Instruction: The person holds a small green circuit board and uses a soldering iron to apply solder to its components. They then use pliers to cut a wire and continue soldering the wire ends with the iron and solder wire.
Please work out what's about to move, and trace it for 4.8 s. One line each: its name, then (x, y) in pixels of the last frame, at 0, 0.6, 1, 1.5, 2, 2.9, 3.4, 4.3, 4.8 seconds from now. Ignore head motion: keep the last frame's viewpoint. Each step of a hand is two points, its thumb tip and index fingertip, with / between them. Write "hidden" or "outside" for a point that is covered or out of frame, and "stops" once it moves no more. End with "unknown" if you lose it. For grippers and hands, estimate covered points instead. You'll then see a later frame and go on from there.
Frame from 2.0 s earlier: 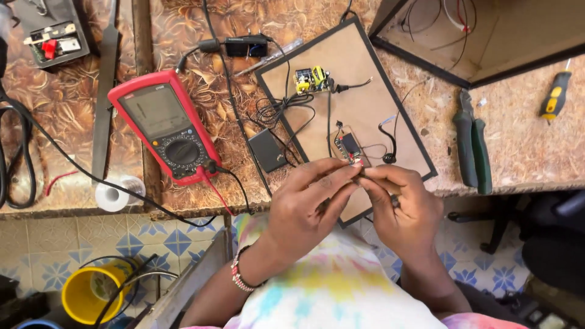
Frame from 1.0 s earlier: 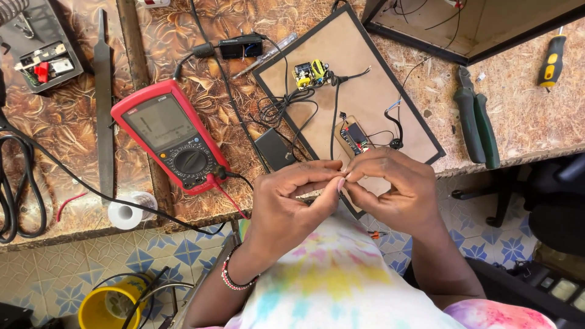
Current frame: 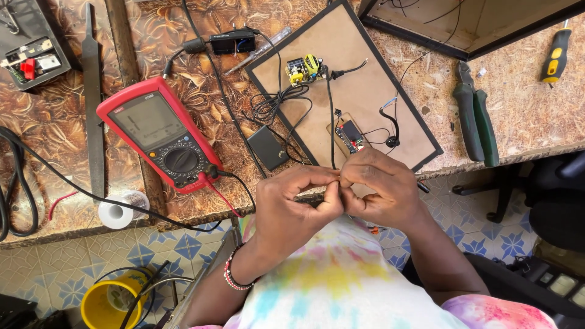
green-handled cutting pliers: (473, 114) (473, 114) (473, 114) (473, 114) (473, 114) (485, 103) (554, 139) (389, 176) (384, 181)
thin black two-core wire: (333, 137) (320, 139) (322, 140) (317, 142) (331, 143) (327, 128) stops
left hand: (336, 181)/(339, 181) (331, 173)/(337, 174) (340, 192)/(335, 183) (330, 189)/(326, 177) (325, 185)/(325, 188) (325, 156)/(333, 161) (333, 159)/(332, 160) (340, 164)/(344, 159) (335, 163)/(339, 190)
right hand: (336, 175)/(340, 183) (350, 186)/(345, 183) (333, 193)/(335, 196) (333, 189)/(333, 187) (330, 183)/(333, 183) (463, 117)/(482, 108) (521, 134)/(509, 132) (376, 169)/(378, 171) (369, 174)/(377, 178)

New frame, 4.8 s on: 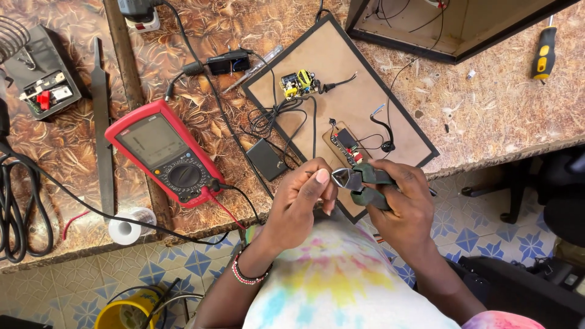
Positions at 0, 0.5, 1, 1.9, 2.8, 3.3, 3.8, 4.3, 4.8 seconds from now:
green-handled cutting pliers: (366, 185) (368, 191) (372, 190) (370, 187) (389, 175) (457, 121) (457, 128) stops
soldering iron: (3, 114) (3, 114) (3, 114) (3, 114) (3, 114) (3, 114) (97, 188) (191, 262) (400, 183)
thin black two-core wire: (314, 139) (315, 139) (326, 136) (311, 136) (327, 121) (322, 124) (335, 135) stops
left hand: (324, 171)/(329, 196) (326, 181)/(329, 207) (316, 166)/(313, 189) (331, 178)/(332, 203) (314, 156)/(313, 185) (305, 169)/(313, 157) outside (262, 301)/(264, 277) (147, 232)/(103, 231)
right hand: (361, 180)/(369, 183) (364, 183)/(367, 186) (348, 199)/(345, 220) (362, 190)/(373, 192) (374, 180)/(377, 203) (449, 136)/(465, 125) unknown

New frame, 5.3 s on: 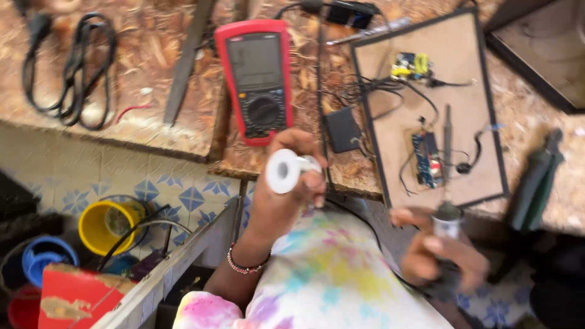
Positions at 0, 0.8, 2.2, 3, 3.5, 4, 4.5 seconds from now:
soldering iron: (447, 218) (542, 245) (542, 264) (539, 270) (535, 272) stops
white spool of solder wire: (288, 171) (374, 194) (366, 176) (374, 184) stops
thin black two-core wire: (426, 130) (426, 130) (441, 141) (448, 138) stops
left hand: (320, 178)/(305, 143) (419, 200)/(413, 197) (423, 185)/(408, 182) (433, 198)/(417, 193) stops
right hand: (423, 244)/(416, 221) (499, 259)/(519, 260) outside/(569, 267) outside/(551, 285) outside/(560, 277) outside/(557, 277) outside/(559, 280)

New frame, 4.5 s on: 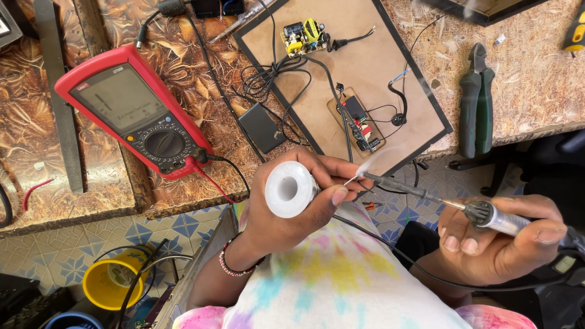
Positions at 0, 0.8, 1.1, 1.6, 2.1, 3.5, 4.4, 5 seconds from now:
soldering iron: (483, 215) (495, 213) (500, 213) (492, 207) (490, 210) (491, 212) (533, 207) (373, 215)
white spool of solder wire: (290, 189) (291, 191) (298, 203) (301, 214) (300, 218) (299, 220) (207, 199) (184, 200)
left hand: (342, 193)/(332, 188) (346, 195)/(336, 192) (354, 203)/(342, 195) (360, 207)/(344, 201) (359, 210)/(342, 203) (358, 211)/(341, 204) (252, 186)/(234, 176) (214, 192)/(173, 187)
right hand: (554, 239)/(501, 214) (567, 240)/(515, 212) (581, 235)/(523, 207) (575, 226)/(512, 203) (571, 224)/(509, 205) (574, 230)/(509, 220) (577, 236)/(520, 225) (403, 261)/(391, 206)

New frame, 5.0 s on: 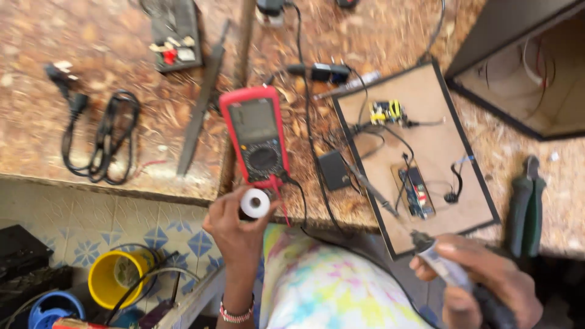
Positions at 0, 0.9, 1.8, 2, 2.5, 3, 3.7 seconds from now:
green-handled cutting pliers: (526, 207) (526, 207) (526, 207) (537, 195) outside (487, 247) (469, 237)
soldering iron: (428, 249) (135, 9) hidden hidden hidden hidden hidden
white spool of solder wire: (255, 204) (243, 195) stops
thin black two-core wire: (408, 166) (408, 166) (408, 166) (408, 166) (390, 171) (400, 164) (394, 166)
left hand: (279, 205)/(249, 191) (191, 214)/(187, 200) (361, 210)/(359, 199) (410, 206)/(411, 193) (399, 226)/(406, 214) (438, 219)/(429, 213) (441, 219)/(447, 210)
right hand: (450, 290)/(444, 246) (113, 3)/(138, 10) (537, 194)/(546, 189) (504, 199)/(539, 192) outside/(576, 211) (457, 249)/(463, 252) (443, 243)/(454, 248)

